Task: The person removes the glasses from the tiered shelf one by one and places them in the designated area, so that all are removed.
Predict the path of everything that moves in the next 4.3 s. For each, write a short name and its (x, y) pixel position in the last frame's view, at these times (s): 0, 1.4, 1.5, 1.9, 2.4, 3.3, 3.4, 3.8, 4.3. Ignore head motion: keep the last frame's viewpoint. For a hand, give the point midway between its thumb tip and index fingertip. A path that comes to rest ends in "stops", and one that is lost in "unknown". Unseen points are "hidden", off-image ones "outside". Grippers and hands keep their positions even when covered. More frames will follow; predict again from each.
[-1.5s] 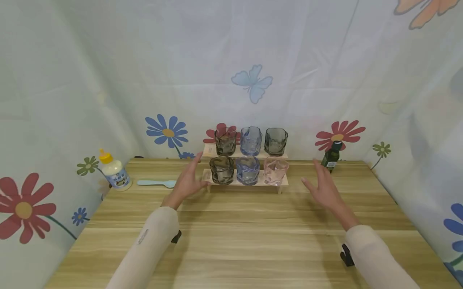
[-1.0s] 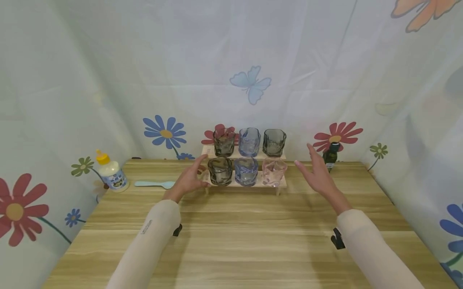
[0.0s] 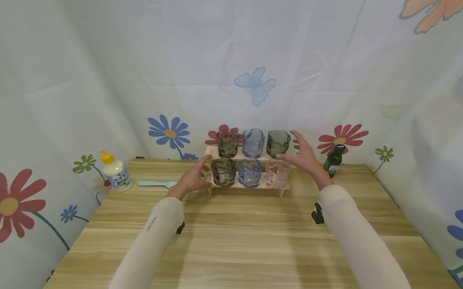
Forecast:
smoky gray glass tumbler: (278, 144) (277, 144) (277, 144) (277, 144) (278, 144) (288, 143) (290, 142) (296, 146) (305, 152)
right hand: (279, 143) (268, 140) (268, 140) (268, 140) (269, 140) (279, 138) (280, 138) (287, 140) (294, 147)

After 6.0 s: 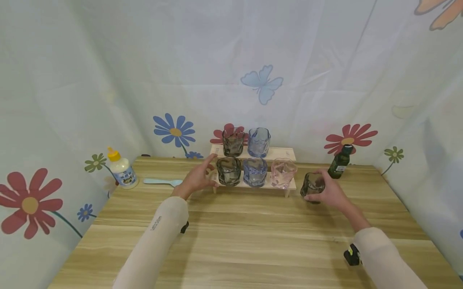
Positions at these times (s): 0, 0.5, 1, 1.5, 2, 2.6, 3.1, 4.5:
right hand: (303, 182) (304, 187) (305, 190) (304, 188) (306, 170) (279, 144) (260, 138) (248, 138)

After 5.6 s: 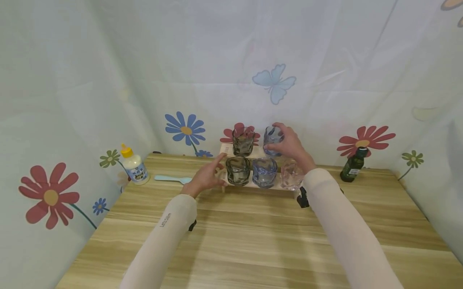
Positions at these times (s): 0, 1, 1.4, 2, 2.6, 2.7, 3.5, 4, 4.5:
blue glass tumbler: (273, 140) (300, 140) (314, 144) (335, 155) (354, 169) (356, 172) (360, 191) (358, 198) (357, 200)
right hand: (264, 136) (290, 134) (304, 138) (324, 149) (343, 161) (345, 163) (349, 182) (346, 189) (345, 193)

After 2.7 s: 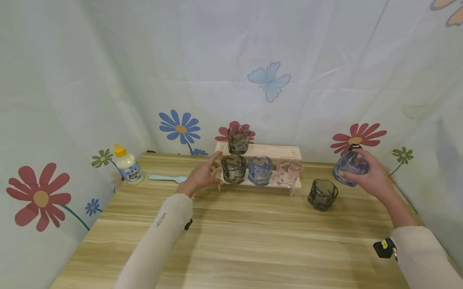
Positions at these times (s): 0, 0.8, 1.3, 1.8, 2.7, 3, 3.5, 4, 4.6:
blue glass tumbler: (350, 169) (354, 187) (352, 194) stops
right hand: (339, 161) (342, 179) (340, 186) (339, 189) (341, 184) (335, 171) (302, 149) (270, 139) (246, 136)

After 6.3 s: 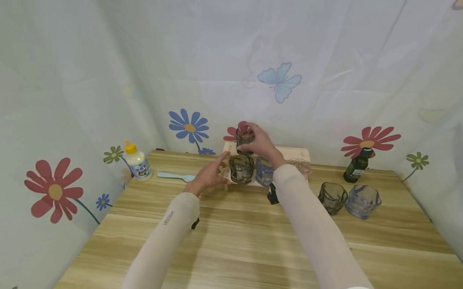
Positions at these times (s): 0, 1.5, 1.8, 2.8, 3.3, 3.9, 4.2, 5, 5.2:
smoky gray glass tumbler: (247, 140) (254, 136) (259, 135) (293, 140) (315, 146) (341, 156) (354, 160) (386, 173) (393, 176)
right hand: (237, 135) (245, 131) (251, 130) (284, 135) (304, 141) (330, 150) (341, 154) (376, 164) (383, 167)

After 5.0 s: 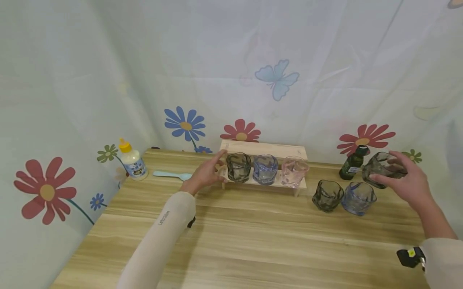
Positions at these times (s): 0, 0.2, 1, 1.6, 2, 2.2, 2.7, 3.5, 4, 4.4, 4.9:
smoky gray glass tumbler: (382, 170) (388, 173) (395, 188) (391, 196) (389, 199) (389, 199) (389, 199) stops
right hand: (372, 161) (378, 164) (390, 178) (382, 187) (381, 190) (380, 190) (378, 191) (382, 188) (379, 170) (352, 162) (326, 160)

